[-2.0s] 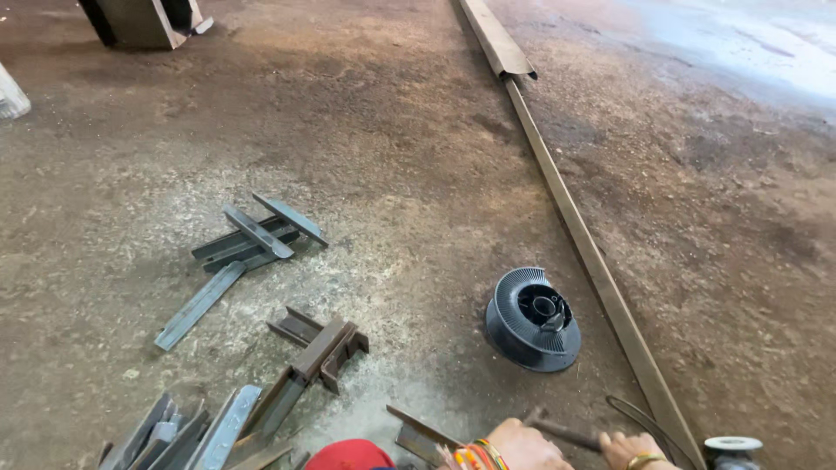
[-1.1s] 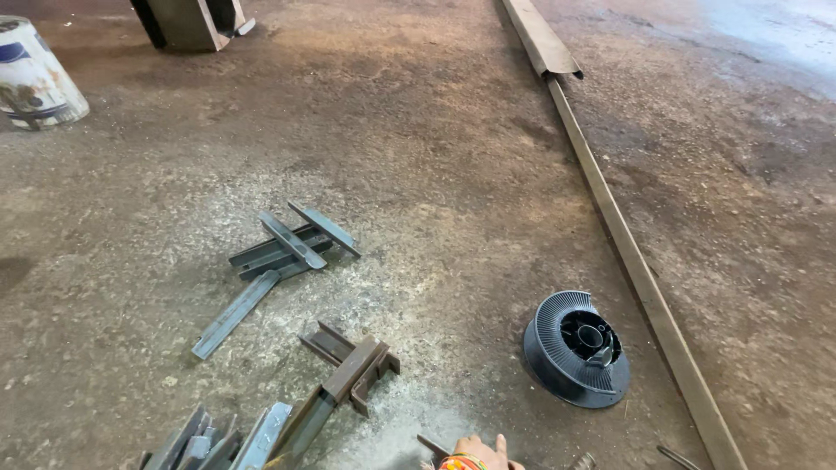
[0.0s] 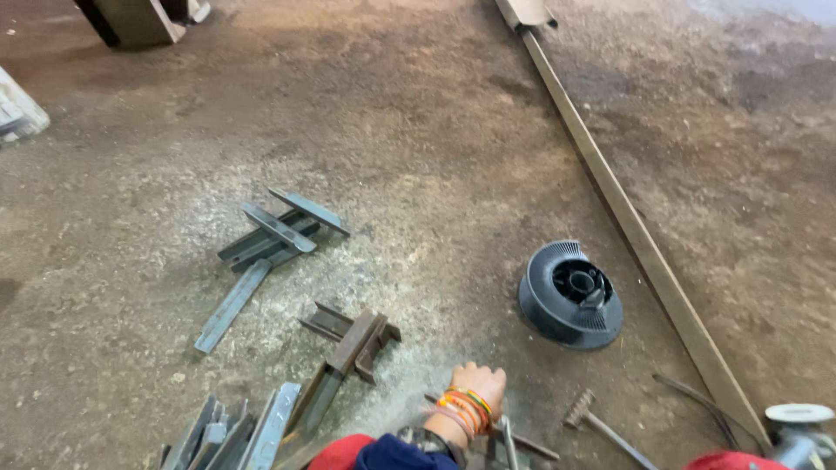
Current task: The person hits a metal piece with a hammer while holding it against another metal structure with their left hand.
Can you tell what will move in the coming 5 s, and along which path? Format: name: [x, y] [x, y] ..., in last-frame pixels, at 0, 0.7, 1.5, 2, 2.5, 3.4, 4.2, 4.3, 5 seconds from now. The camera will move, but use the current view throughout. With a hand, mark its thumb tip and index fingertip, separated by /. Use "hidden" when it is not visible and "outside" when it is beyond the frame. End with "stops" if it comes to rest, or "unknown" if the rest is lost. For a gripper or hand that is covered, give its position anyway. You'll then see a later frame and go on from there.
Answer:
steel chisel: [509, 444] outside outside [537, 457] [540, 459] [541, 466] [492, 445] [490, 446] [505, 406]
rusty angle iron piece: [494, 433] [497, 410] [482, 415] [474, 404] [467, 401] [472, 411] stops
left hand: [493, 407]/[492, 385] [485, 396]/[485, 386] [469, 403]/[466, 404] [464, 399]/[453, 390] [474, 408]/[473, 407] outside/[531, 442] [488, 433]/[476, 438] [487, 434]/[478, 439] [502, 395]/[495, 402]
right hand: [497, 415]/[509, 418] outside outside outside outside outside [623, 427]/[632, 422] [627, 429]/[635, 425] [637, 426]/[648, 422]

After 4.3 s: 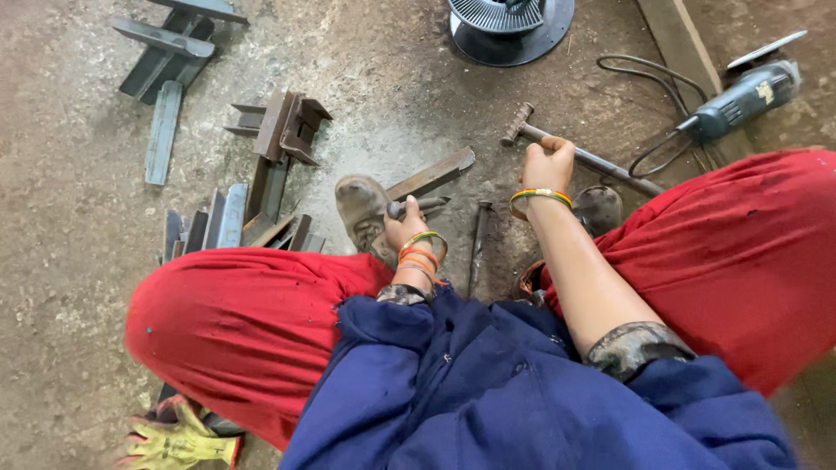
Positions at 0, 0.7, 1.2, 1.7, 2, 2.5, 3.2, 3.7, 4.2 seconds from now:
metal hammer: [580, 154] [580, 154] [580, 154] [580, 154] [580, 154] [558, 148] [556, 153] [542, 181] [528, 212]
steel chisel: [418, 206] [418, 167] [417, 161] [423, 163] [425, 162] [417, 159] [425, 167] [429, 191] [435, 196]
left hand: [410, 197]/[407, 205] [411, 158]/[410, 167] [413, 147]/[407, 155] [418, 157]/[413, 162] [423, 162]/[417, 157] [430, 156]/[425, 147] [434, 162]/[430, 157] [439, 171]/[444, 181] [441, 184]/[444, 201]
right hand: [533, 146]/[546, 139] [534, 139]/[548, 131] [544, 139]/[558, 129] [558, 158]/[570, 151] [564, 168]/[574, 161] [562, 150]/[573, 137] [556, 163]/[569, 150] [523, 195]/[529, 200] [510, 222]/[513, 228]

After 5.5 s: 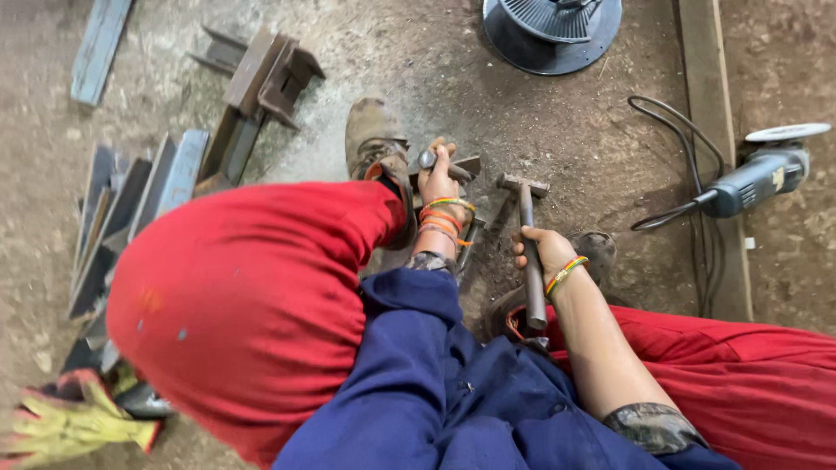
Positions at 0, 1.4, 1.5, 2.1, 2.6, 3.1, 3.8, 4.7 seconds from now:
metal hammer: [530, 242] [514, 258] [513, 259] [519, 252] [556, 205] [546, 206] [611, 185] [588, 189]
steel chisel: [444, 166] [467, 156] [467, 157] [481, 165] [491, 163] [485, 160] [460, 158] [462, 155]
left hand: [439, 148]/[441, 141] [484, 148]/[478, 147] [482, 150]/[477, 149] [498, 161]/[492, 154] [503, 164]/[496, 151] [498, 163]/[488, 154] [477, 154]/[470, 150] [479, 152]/[473, 150]
right hand: [522, 229]/[518, 238] [504, 231]/[501, 241] [504, 231]/[500, 241] [510, 223]/[505, 235] [537, 236]/[555, 221] [532, 231]/[546, 228] [582, 205]/[585, 206] [562, 211]/[564, 212]

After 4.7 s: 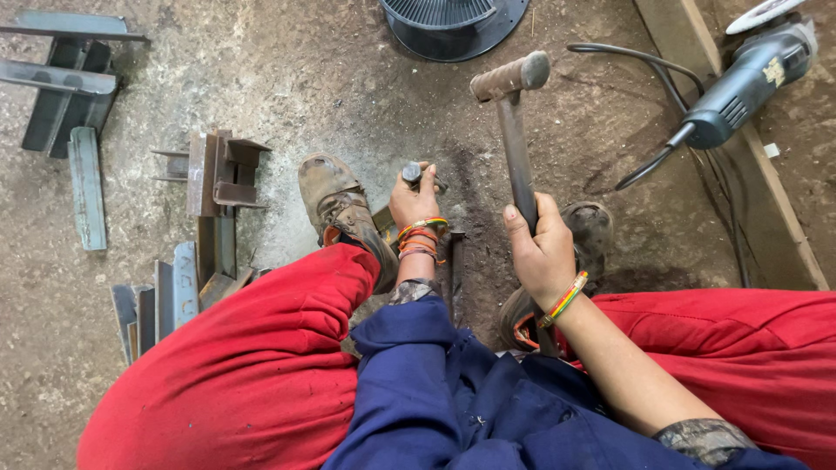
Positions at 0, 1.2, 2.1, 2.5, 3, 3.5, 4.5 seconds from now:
metal hammer: [521, 180] [514, 230] [525, 207] [555, 180] [532, 188] [489, 197] [494, 199]
steel chisel: [417, 176] [442, 181] [440, 184] [411, 174] [416, 163] [427, 153] [428, 151]
left hand: [431, 168]/[426, 168] [449, 179]/[440, 172] [450, 178]/[438, 174] [421, 160]/[416, 158] [432, 155]/[425, 151] [442, 154]/[429, 153] [442, 156]/[428, 152]
right hand: [509, 208]/[516, 206] [497, 255]/[513, 240] [518, 235]/[531, 228] [546, 204]/[542, 214] [525, 217]/[525, 222] [488, 225]/[506, 226] [493, 229]/[511, 228]

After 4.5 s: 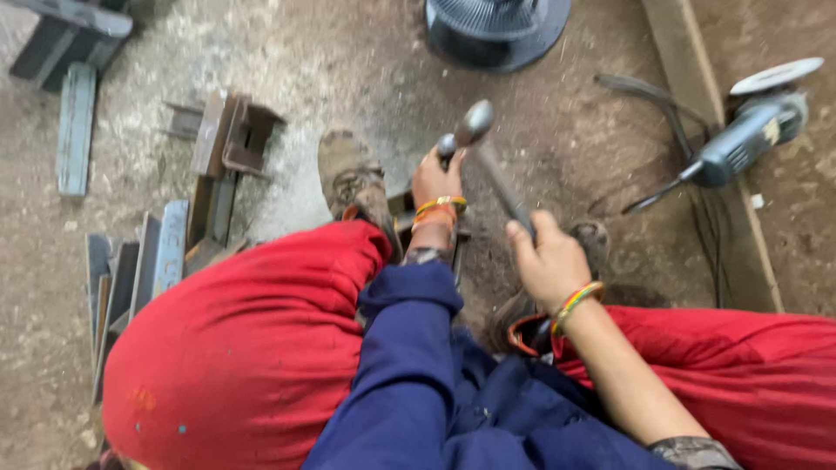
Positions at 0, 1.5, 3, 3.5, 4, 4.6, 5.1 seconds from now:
metal hammer: [512, 204] [495, 229] [492, 220] [498, 219] [502, 217] [491, 227] [538, 200]
steel chisel: [445, 151] [438, 185] [439, 177] [446, 175] [451, 169] [425, 178] [413, 189]
left hand: [459, 159]/[444, 153] [451, 188]/[441, 184] [452, 175]/[442, 170] [455, 175]/[446, 169] [459, 175]/[448, 166] [438, 189]/[431, 192] [427, 185]/[419, 192]
right hand: [508, 231]/[523, 233] [497, 246]/[512, 253] [499, 240]/[520, 242] [503, 242]/[523, 242] [504, 239]/[524, 240] [496, 246]/[515, 256] [534, 216]/[532, 236]

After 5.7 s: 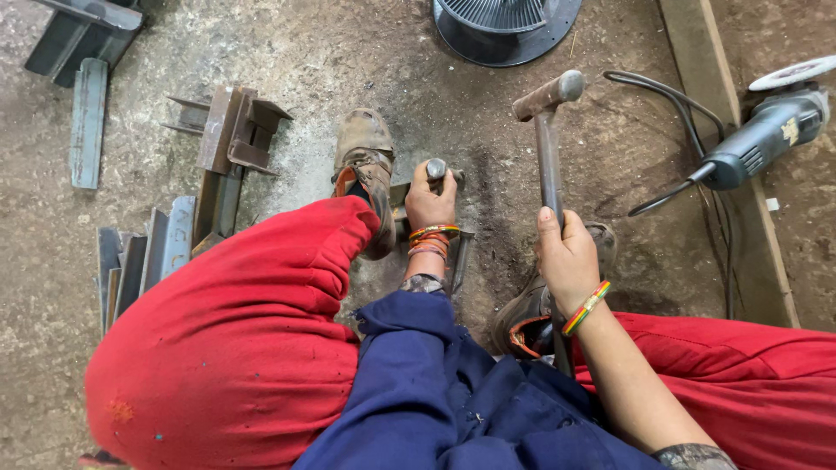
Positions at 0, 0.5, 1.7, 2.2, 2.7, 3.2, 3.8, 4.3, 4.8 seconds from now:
metal hammer: [551, 196] [535, 208] [517, 220] [558, 192] [494, 220] [555, 185] [526, 210] [525, 206] [550, 193]
steel chisel: [435, 175] [444, 158] [443, 176] [440, 168] [434, 172] [444, 166] [449, 158] [455, 178] [449, 162]
left hand: [448, 170]/[438, 164] [459, 163]/[446, 153] [456, 177]/[445, 169] [455, 169]/[443, 164] [448, 172]/[437, 169] [459, 167]/[448, 160] [462, 164]/[449, 159] [462, 184]/[452, 173] [459, 167]/[447, 156]
right hand: [545, 211]/[541, 230] [522, 222]/[538, 225] [518, 232]/[533, 245] [551, 211]/[548, 229] [500, 240]/[523, 251] [549, 211]/[553, 224] [525, 226]/[541, 234] [522, 231]/[539, 246] [545, 216]/[547, 230]

